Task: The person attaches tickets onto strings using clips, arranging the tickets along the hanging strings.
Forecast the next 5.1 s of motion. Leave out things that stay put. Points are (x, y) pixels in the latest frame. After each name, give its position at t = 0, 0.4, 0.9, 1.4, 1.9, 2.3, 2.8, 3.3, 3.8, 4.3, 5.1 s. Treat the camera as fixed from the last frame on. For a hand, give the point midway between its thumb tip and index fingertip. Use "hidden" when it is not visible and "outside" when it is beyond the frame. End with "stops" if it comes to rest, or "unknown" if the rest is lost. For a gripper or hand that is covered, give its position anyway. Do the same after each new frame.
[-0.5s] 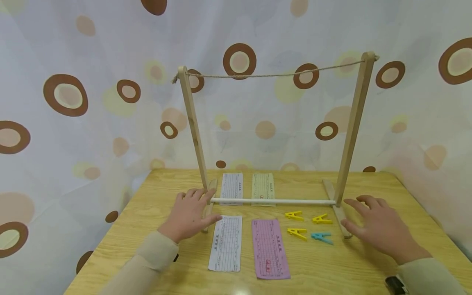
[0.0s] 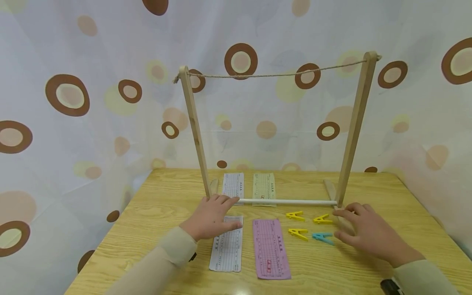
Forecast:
pink ticket: (271, 248) (271, 248) (271, 248) (271, 248) (273, 248) (268, 244) (275, 233) (277, 220) (271, 208) (274, 195) (297, 167)
blue clip: (322, 238) (322, 238) (322, 238) (322, 238) (323, 236) (325, 236) (325, 233) (328, 226) (332, 216) (336, 194) (349, 141)
left hand: (246, 208) (258, 217) (266, 225) (266, 226) (264, 230) (266, 224) (272, 214) (272, 205) (269, 193) (273, 174) (289, 152)
right hand: (333, 220) (329, 228) (328, 236) (329, 238) (329, 238) (332, 235) (330, 228) (331, 221) (332, 211) (338, 191) (353, 139)

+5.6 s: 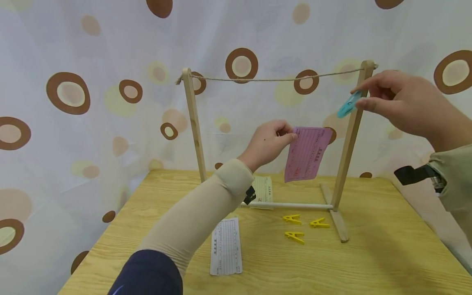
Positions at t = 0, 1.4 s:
pink ticket: (307, 153) (324, 118)
blue clip: (349, 105) (345, 68)
left hand: (298, 137) (314, 100)
right hand: (356, 101) (351, 62)

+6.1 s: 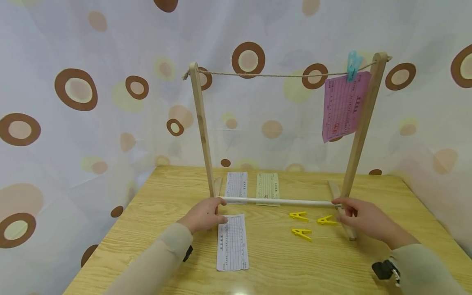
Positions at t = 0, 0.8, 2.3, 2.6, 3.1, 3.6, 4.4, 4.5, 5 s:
white ticket: (232, 243) (232, 243) (229, 245) (230, 243) (234, 237) (237, 232) (246, 217) (247, 213) (256, 201)
yellow clip: (327, 220) (327, 220) (327, 220) (326, 220) (327, 216) (330, 212) (332, 201) (331, 199) (331, 187)
left hand: (233, 210) (230, 219) (228, 224) (227, 223) (230, 216) (234, 210) (241, 197) (242, 195) (248, 184)
right hand: (334, 207) (332, 215) (330, 218) (330, 218) (331, 215) (333, 211) (333, 199) (333, 197) (333, 185)

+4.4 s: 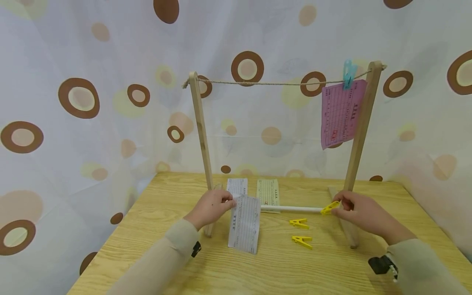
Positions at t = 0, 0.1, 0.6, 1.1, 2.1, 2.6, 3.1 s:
white ticket: (245, 224) (246, 219) (255, 206) (260, 196) (277, 168) (287, 150) (293, 133)
yellow clip: (330, 207) (330, 205) (329, 193) (329, 182) (320, 138) (318, 89) (315, 70)
left hand: (240, 203) (241, 201) (247, 189) (253, 179) (267, 152) (275, 133) (280, 119)
right hand: (333, 205) (333, 203) (332, 191) (333, 181) (326, 139) (326, 89) (324, 71)

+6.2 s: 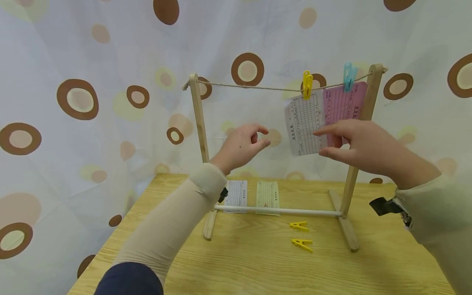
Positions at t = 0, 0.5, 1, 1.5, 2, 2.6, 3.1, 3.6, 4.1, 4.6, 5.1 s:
pale green ticket: (268, 197) (268, 197) (268, 197) (268, 197) (268, 200) (270, 207) (268, 221) (267, 239) stops
left hand: (274, 139) (270, 156) (264, 182) (265, 201) (267, 210) (268, 210) (266, 222) (264, 241) (261, 222) (262, 222) (259, 225)
right hand: (319, 146) (313, 175) (309, 197) (310, 219) (307, 225) stops

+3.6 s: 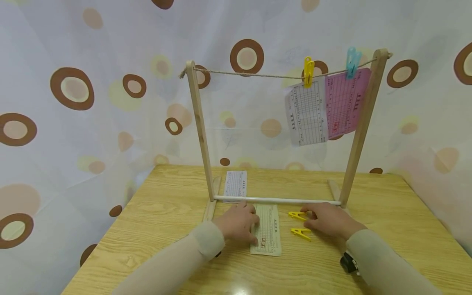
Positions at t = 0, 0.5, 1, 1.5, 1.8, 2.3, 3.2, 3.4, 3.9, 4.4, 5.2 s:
pale green ticket: (266, 230) (266, 233) (266, 234) (266, 232) (265, 226) (262, 221) (257, 211) (255, 209) (258, 198) (259, 188) (263, 163)
yellow clip: (298, 216) (297, 217) (298, 216) (298, 217) (299, 217) (302, 213) (306, 201) (304, 197) (305, 189) (305, 173) (300, 134)
left hand: (263, 232) (260, 213) (262, 213) (258, 216) (257, 209) (258, 202) (255, 190) (253, 188) (254, 183) (255, 172) (256, 150)
right hand: (303, 216) (304, 215) (304, 215) (304, 215) (306, 213) (306, 209) (306, 197) (305, 193) (307, 185) (308, 173) (307, 134)

